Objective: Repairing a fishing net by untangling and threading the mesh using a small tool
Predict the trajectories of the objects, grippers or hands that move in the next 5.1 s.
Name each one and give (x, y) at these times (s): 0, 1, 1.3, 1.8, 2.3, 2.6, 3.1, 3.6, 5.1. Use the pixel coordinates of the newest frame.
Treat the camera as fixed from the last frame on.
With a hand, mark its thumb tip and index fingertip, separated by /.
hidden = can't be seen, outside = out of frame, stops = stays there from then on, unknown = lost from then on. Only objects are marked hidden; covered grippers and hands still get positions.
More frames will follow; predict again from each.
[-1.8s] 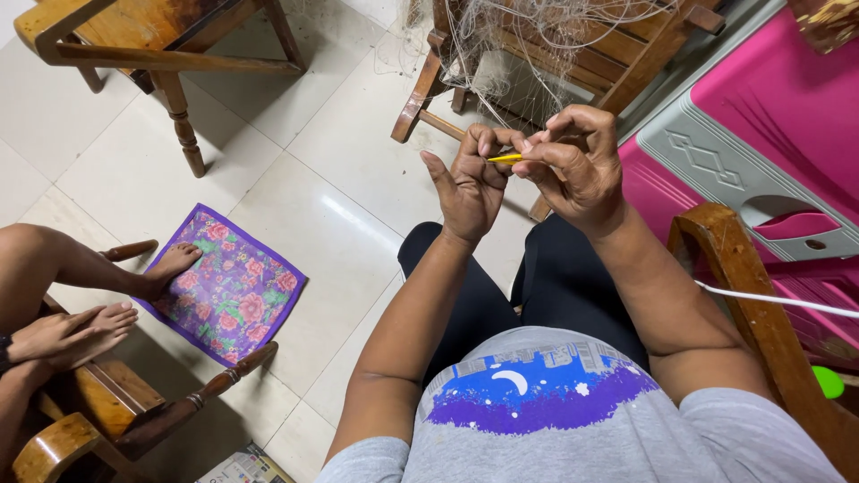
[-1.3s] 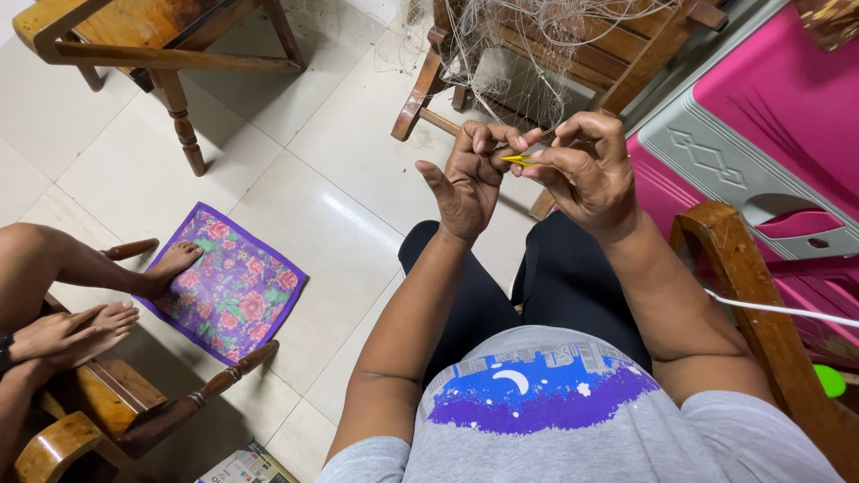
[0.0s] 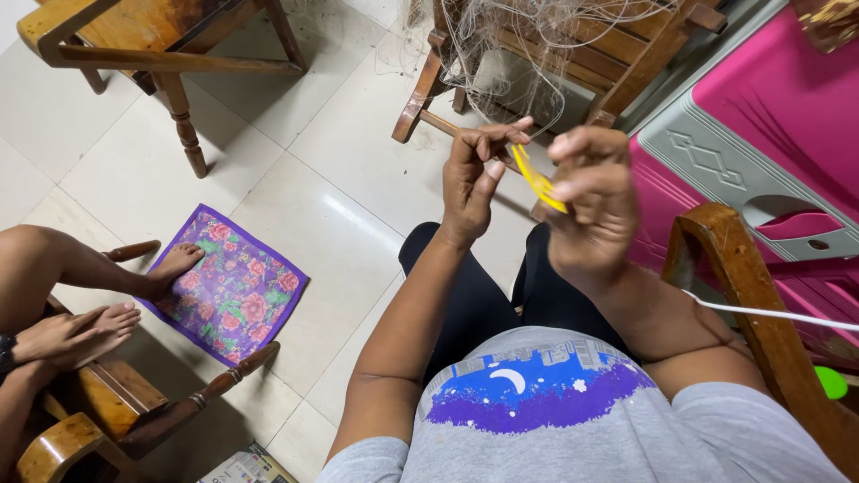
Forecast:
yellow netting needle: (538, 180) (600, 246) (550, 261) (627, 88) (556, 108) (533, 129) (470, 209) (602, 163) (580, 241)
tangled clear fishing net: (514, 43) (507, 45) (502, 45) (508, 40) (500, 42) (506, 42) (506, 44) (506, 43) (514, 6)
left hand: (502, 162)/(489, 160) (474, 159)/(459, 157) (511, 156)/(464, 163) (477, 144)/(467, 167) (480, 143)/(471, 160) (486, 156)/(476, 165) (482, 138)/(472, 156) (465, 138)/(459, 150) (384, 164)/(461, 97)
right hand: (544, 201)/(557, 191) (543, 269)/(508, 249) (503, 297)/(461, 271) (530, 129)/(507, 103) (504, 114)/(515, 97) (492, 170)/(488, 129) (451, 261)/(459, 264) (578, 160)/(581, 123) (547, 229)/(529, 208)

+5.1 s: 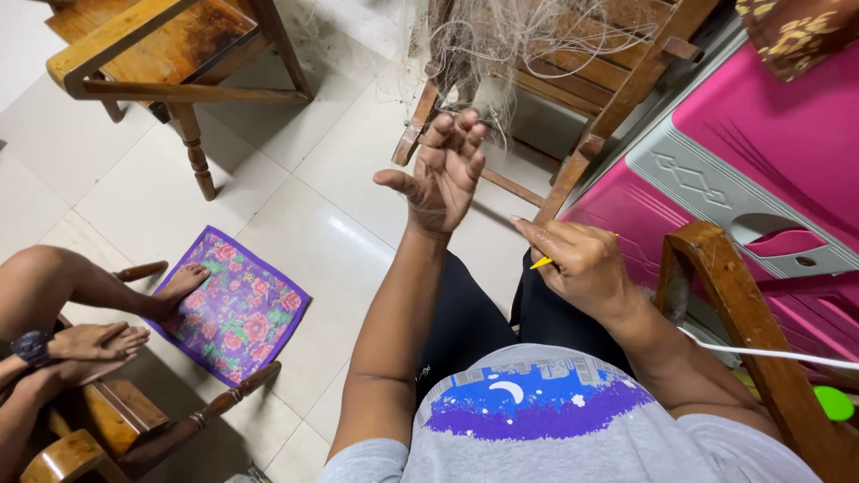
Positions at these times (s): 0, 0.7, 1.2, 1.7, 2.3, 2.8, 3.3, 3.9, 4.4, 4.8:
yellow netting needle: (564, 255) (536, 253) (538, 246) (533, 252) (527, 255) (531, 244) (508, 172) (507, 177) stops
tangled clear fishing net: (494, 40) (485, 65) (474, 67) (481, 68) (485, 62) (475, 61) (493, 61) (494, 66) (497, 60) (490, 59)
left hand: (377, 183)/(448, 121) (406, 193)/(478, 168) (385, 178)/(429, 153) (372, 180)/(439, 156) (378, 164)/(440, 152) (401, 165)/(429, 179) (363, 182)/(442, 172) (378, 225)/(458, 168) (381, 234)/(457, 165) (357, 220)/(433, 161)
right hand: (533, 244)/(515, 224) (509, 241)/(492, 227) (515, 238)/(495, 219) (507, 243)/(484, 225) (500, 249)/(478, 231) (513, 238)/(490, 218) (513, 181)/(501, 156) (503, 181)/(503, 166) (502, 182)/(503, 168) (505, 188)/(504, 173)

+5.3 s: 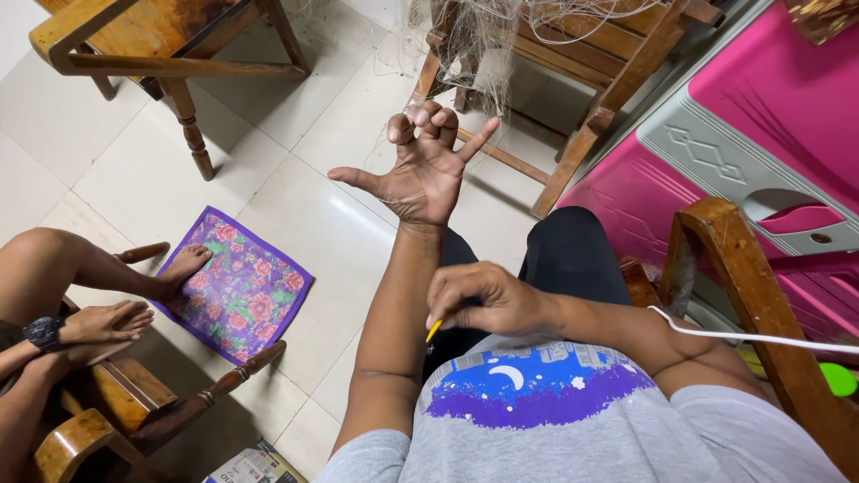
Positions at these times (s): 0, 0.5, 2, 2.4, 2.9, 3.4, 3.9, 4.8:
yellow netting needle: (438, 325) (435, 321) (481, 200) (494, 182) (494, 181) (493, 179) (505, 152) (547, 222)
left hand: (332, 173)/(393, 141) (339, 167)/(403, 145) (358, 173)/(430, 154) (356, 177)/(451, 134) (359, 171)/(442, 128) (359, 171)/(446, 125) (377, 170)/(453, 147) (452, 156)/(438, 166)
right hand: (433, 324)/(428, 325) (430, 335)/(423, 327) (475, 188)/(468, 172) (487, 165)/(482, 145) (489, 166)/(483, 146) (488, 163)/(483, 144) (498, 139)/(501, 121) (525, 213)/(526, 178)

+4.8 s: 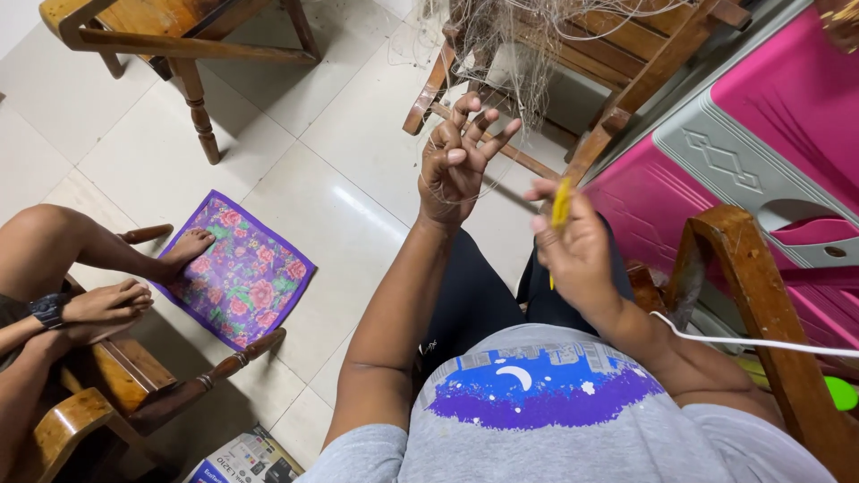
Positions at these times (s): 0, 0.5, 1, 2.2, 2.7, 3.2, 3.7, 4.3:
yellow netting needle: (558, 225) (503, 278) (493, 283) stops
left hand: (465, 153)/(449, 163) (472, 150)/(453, 158) (484, 132)/(458, 158) (428, 170)/(419, 178) (425, 203)/(417, 196) (428, 195)/(419, 195) (417, 208)/(408, 201) (414, 218)/(414, 210)
right hand: (537, 215)/(539, 179) (480, 272)/(454, 244) (475, 279)/(449, 248) (484, 284)/(457, 252) stops

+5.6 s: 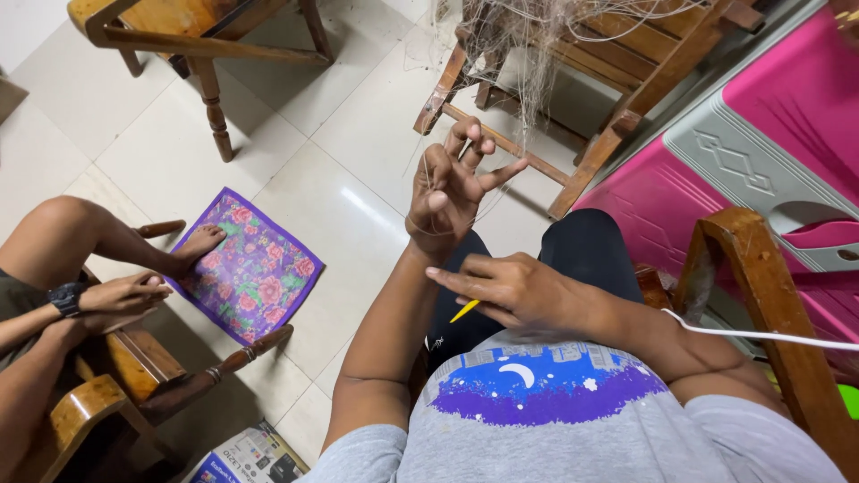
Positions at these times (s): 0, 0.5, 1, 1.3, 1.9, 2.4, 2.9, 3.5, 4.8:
yellow netting needle: (478, 301) (465, 299) (472, 288) (473, 287) (479, 284) (476, 282) (476, 282) (477, 280) (510, 273)
left hand: (440, 203)/(442, 192) (450, 202)/(430, 180) (477, 181)/(431, 163) (480, 183)/(429, 162) (428, 166)/(417, 158) (390, 158)/(415, 165) (439, 158)/(412, 169) (465, 176)/(414, 183) (464, 176)/(437, 180)
right hand: (462, 299)/(433, 279) (453, 300)/(422, 279) (461, 289)/(432, 267) (460, 288)/(432, 267) (466, 284)/(438, 261) (464, 282)/(437, 263) (465, 281)/(435, 257) (464, 280)/(437, 257) (494, 273)/(472, 246)

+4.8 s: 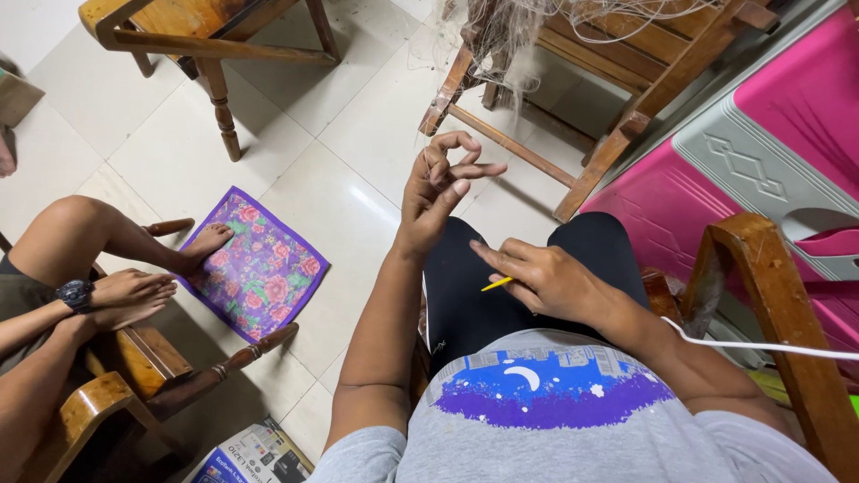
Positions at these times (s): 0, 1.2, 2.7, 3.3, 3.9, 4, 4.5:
yellow netting needle: (511, 278) (554, 163) (547, 53) (510, 68) (513, 62) (513, 65) (514, 55)
tangled clear fishing net: (521, 27) (515, 32) (495, 34) stops
left hand: (464, 181)/(437, 185) (499, 208)/(440, 173) (476, 165)/(439, 185) (473, 167)/(436, 188) stops
right hand: (495, 278)/(473, 250) (565, 174)/(537, 137) (506, 66)/(506, 103) (501, 105)/(491, 122) (490, 97)/(501, 116) (497, 99)/(500, 121) (481, 108)/(486, 102)

